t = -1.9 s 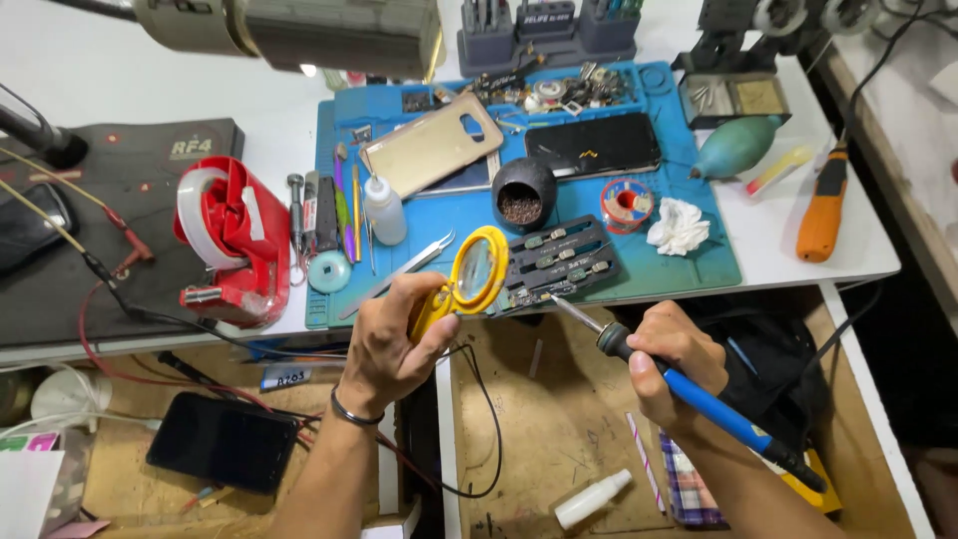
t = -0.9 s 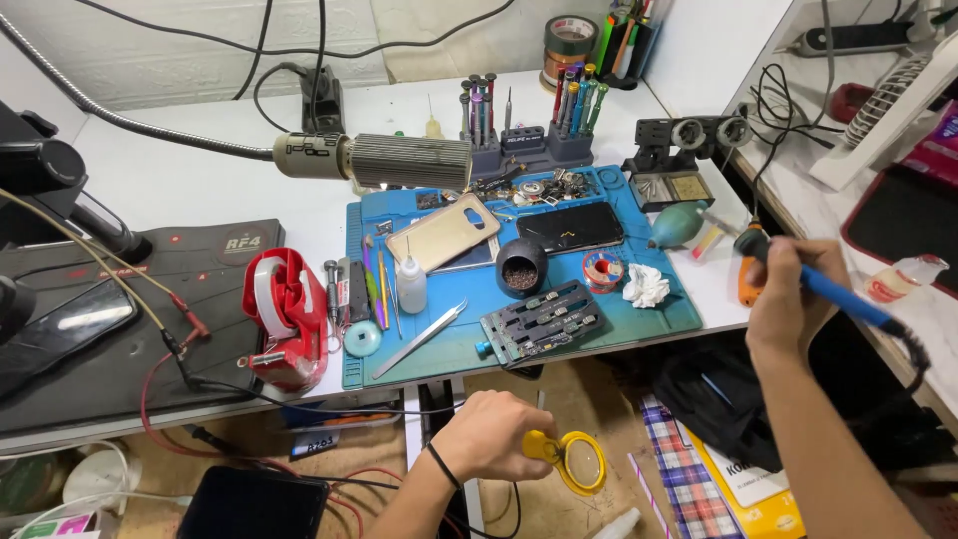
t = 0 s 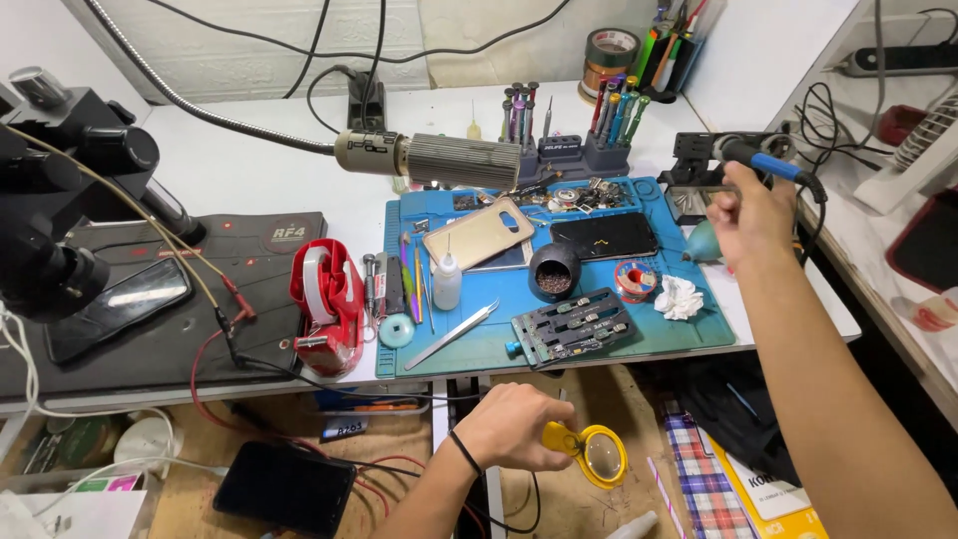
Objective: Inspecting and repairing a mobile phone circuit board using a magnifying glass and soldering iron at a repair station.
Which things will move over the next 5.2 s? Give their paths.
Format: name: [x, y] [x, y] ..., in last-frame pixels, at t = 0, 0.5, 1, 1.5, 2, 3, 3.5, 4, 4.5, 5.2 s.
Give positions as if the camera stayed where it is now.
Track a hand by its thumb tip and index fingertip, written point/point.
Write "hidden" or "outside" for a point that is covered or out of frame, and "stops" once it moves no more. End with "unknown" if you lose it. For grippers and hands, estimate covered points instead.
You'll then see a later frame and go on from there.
yellow magnifying glass: [588, 451] [579, 458] [640, 442] [656, 522] [477, 374] [390, 300] stops
left hand: [566, 459]/[567, 437] [560, 466]/[560, 441] [627, 476]/[629, 461] outside/[636, 502] [474, 411]/[455, 386] [401, 331]/[372, 301] [545, 373]/[523, 298] [533, 374]/[506, 307] [471, 347]/[484, 338] [286, 371]/[324, 362]
right hand: [725, 169]/[754, 159] [636, 528]/[633, 515] outside [681, 317]/[674, 322] [682, 350]/[656, 350] [659, 357]/[670, 314] [643, 359]/[674, 316] [619, 369]/[652, 322] [643, 363]/[674, 320] [589, 405]/[586, 434]

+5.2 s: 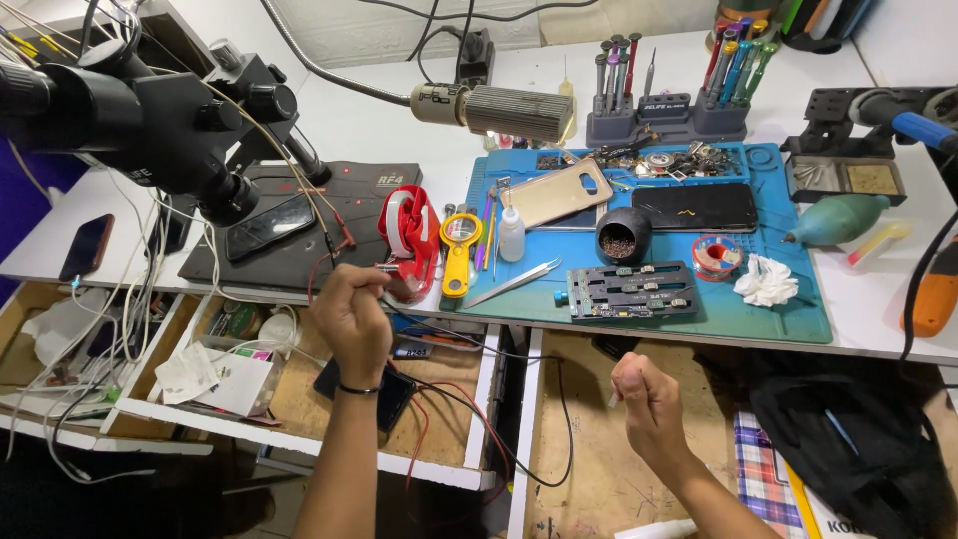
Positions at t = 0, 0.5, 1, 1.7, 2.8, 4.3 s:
clear squeeze bottle with needle tip: [512, 235] [507, 225] [502, 282] [537, 359] [543, 358] [535, 235]
left hand: [361, 287]/[389, 284] [517, 244]/[532, 234] [514, 293]/[529, 271] [552, 372]/[539, 338] [557, 367]/[547, 337] [551, 305]/[552, 288]
right hand: [629, 371]/[624, 401] [627, 366]/[620, 395] [643, 357]/[624, 375] [708, 334]/[678, 350] [688, 331]/[666, 338] [662, 334]/[645, 327]

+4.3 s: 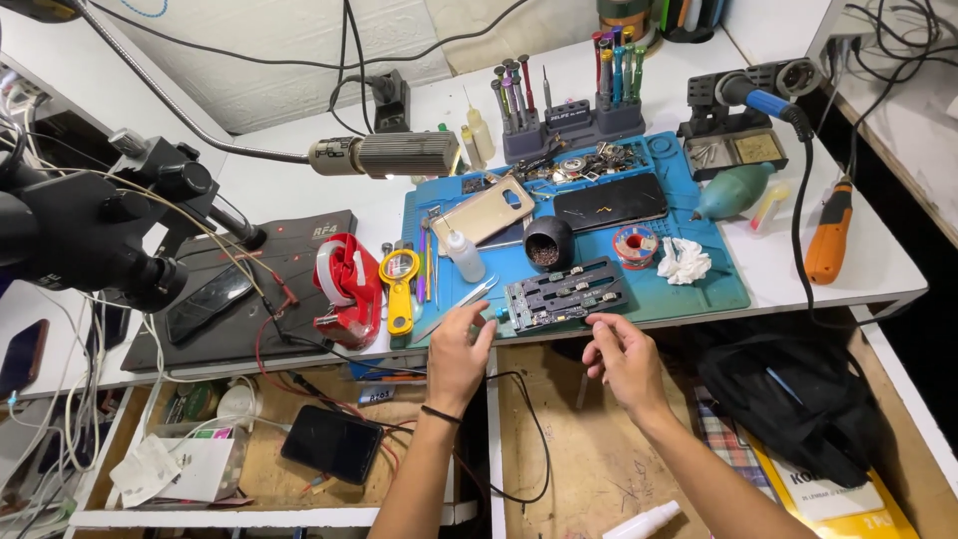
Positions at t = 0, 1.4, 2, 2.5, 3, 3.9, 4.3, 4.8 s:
left hand: [493, 321]/[492, 304] [500, 312]/[502, 305] [503, 319]/[501, 308] [505, 314]/[509, 285] [571, 318]/[583, 281] [564, 328]/[569, 287] [574, 328]/[576, 319] [540, 320]/[538, 300]
right hand: [599, 327]/[585, 323] [595, 324]/[578, 325] [593, 319]/[578, 324] [592, 317]/[574, 324] [596, 324]/[577, 327] [586, 325]/[569, 357] [591, 326]/[573, 365] [579, 331]/[572, 370]

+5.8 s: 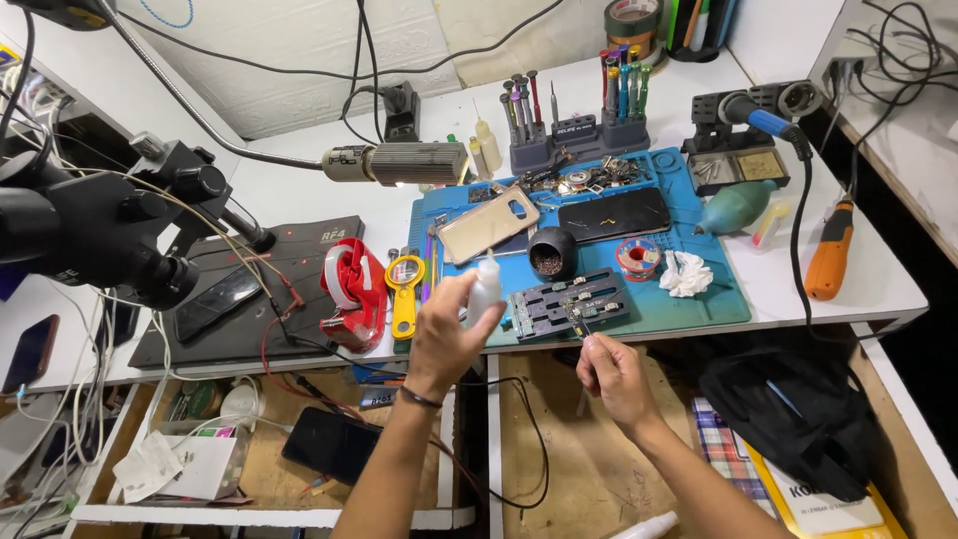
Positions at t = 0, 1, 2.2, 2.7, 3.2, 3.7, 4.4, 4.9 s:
clear squeeze bottle with needle tip: [484, 295] [509, 364] [483, 314] [460, 257] stops
small phone circuit board: [579, 326] [572, 330] [581, 322] [572, 326] [567, 339] [580, 351] [560, 358] [547, 378]
left hand: [503, 305]/[483, 281] [526, 383]/[519, 359] [491, 305]/[483, 294] [478, 253]/[453, 238] [546, 346]/[556, 343] [573, 369]/[588, 364] [520, 335]/[532, 314] [520, 361]/[529, 359]
right hand: [586, 338]/[584, 378] [581, 345]/[585, 385] [593, 333]/[596, 365] [586, 337]/[588, 369] [577, 354]/[588, 392] [585, 359]/[614, 393] [566, 376]/[594, 400] [566, 397]/[580, 410]

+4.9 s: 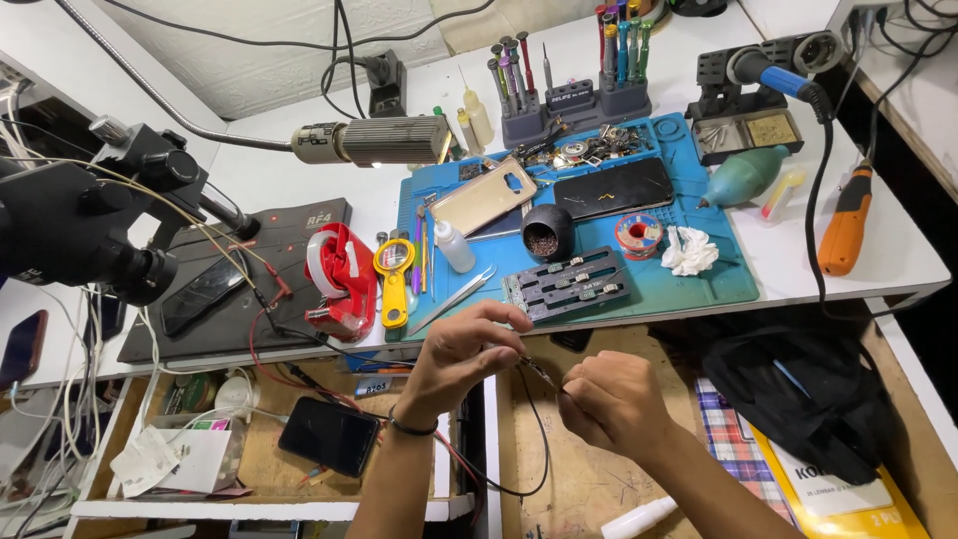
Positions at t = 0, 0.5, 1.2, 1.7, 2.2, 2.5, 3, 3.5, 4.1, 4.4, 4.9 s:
small phone circuit board: [540, 373] [544, 373] [550, 364] [551, 355] [552, 348] [553, 345] [553, 349] [558, 360] [555, 374] [557, 384] [554, 392]
left hand: [511, 356]/[521, 353] [517, 356]/[528, 356] [527, 336]/[540, 351] [530, 332]/[541, 342] [531, 327]/[534, 341] [530, 325]/[544, 328] [532, 330]/[541, 336] [529, 355]/[547, 356] [526, 367]/[533, 355] [523, 373]/[530, 360] [527, 388]/[537, 361]
right hand: [561, 393]/[577, 404] [570, 390]/[578, 407] [574, 379]/[582, 406] [576, 369]/[584, 404] [578, 361]/[585, 400] [576, 355]/[588, 396] [576, 357]/[585, 400] [582, 368]/[579, 392] [586, 385]/[584, 379] [579, 399]/[577, 377] [573, 397]/[567, 377]

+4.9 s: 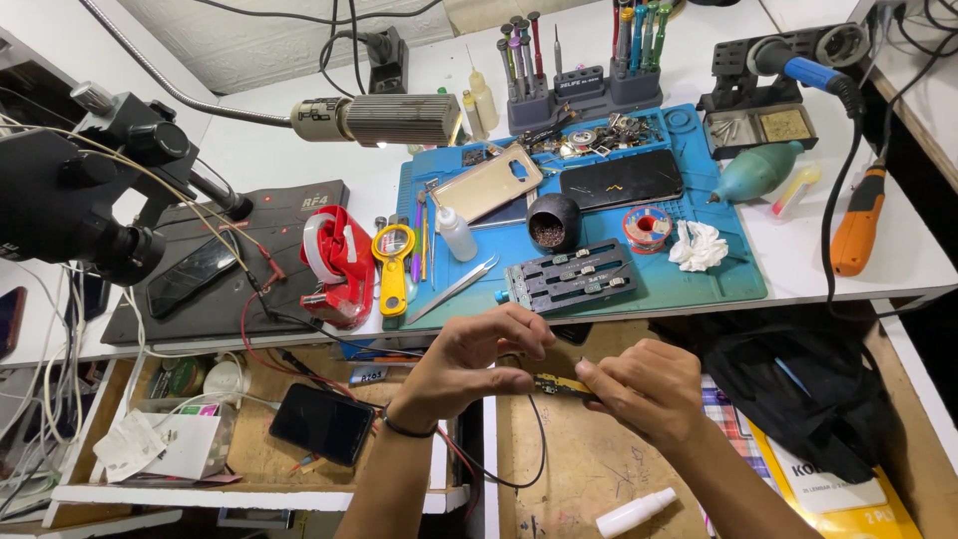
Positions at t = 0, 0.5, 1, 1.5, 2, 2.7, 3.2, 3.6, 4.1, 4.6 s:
small phone circuit board: [561, 388] [558, 400] [561, 380] [563, 356] [568, 354] [571, 356] [574, 353] [581, 352] [573, 351] [567, 354]
left hand: [534, 383]/[544, 355] [522, 405]/[536, 361] [533, 377]/[542, 368] [533, 346]/[546, 359] [537, 347]/[549, 359] [541, 345]/[545, 367] [544, 344]/[547, 364] [547, 341]/[545, 368] [544, 333]/[545, 359] [544, 345]/[540, 363]
right hand: [579, 392]/[574, 373] [573, 390]/[573, 371] [592, 400]/[585, 383] [586, 344]/[589, 388] [591, 339]/[587, 379] [589, 342]/[589, 381] [588, 343]/[608, 385] stops

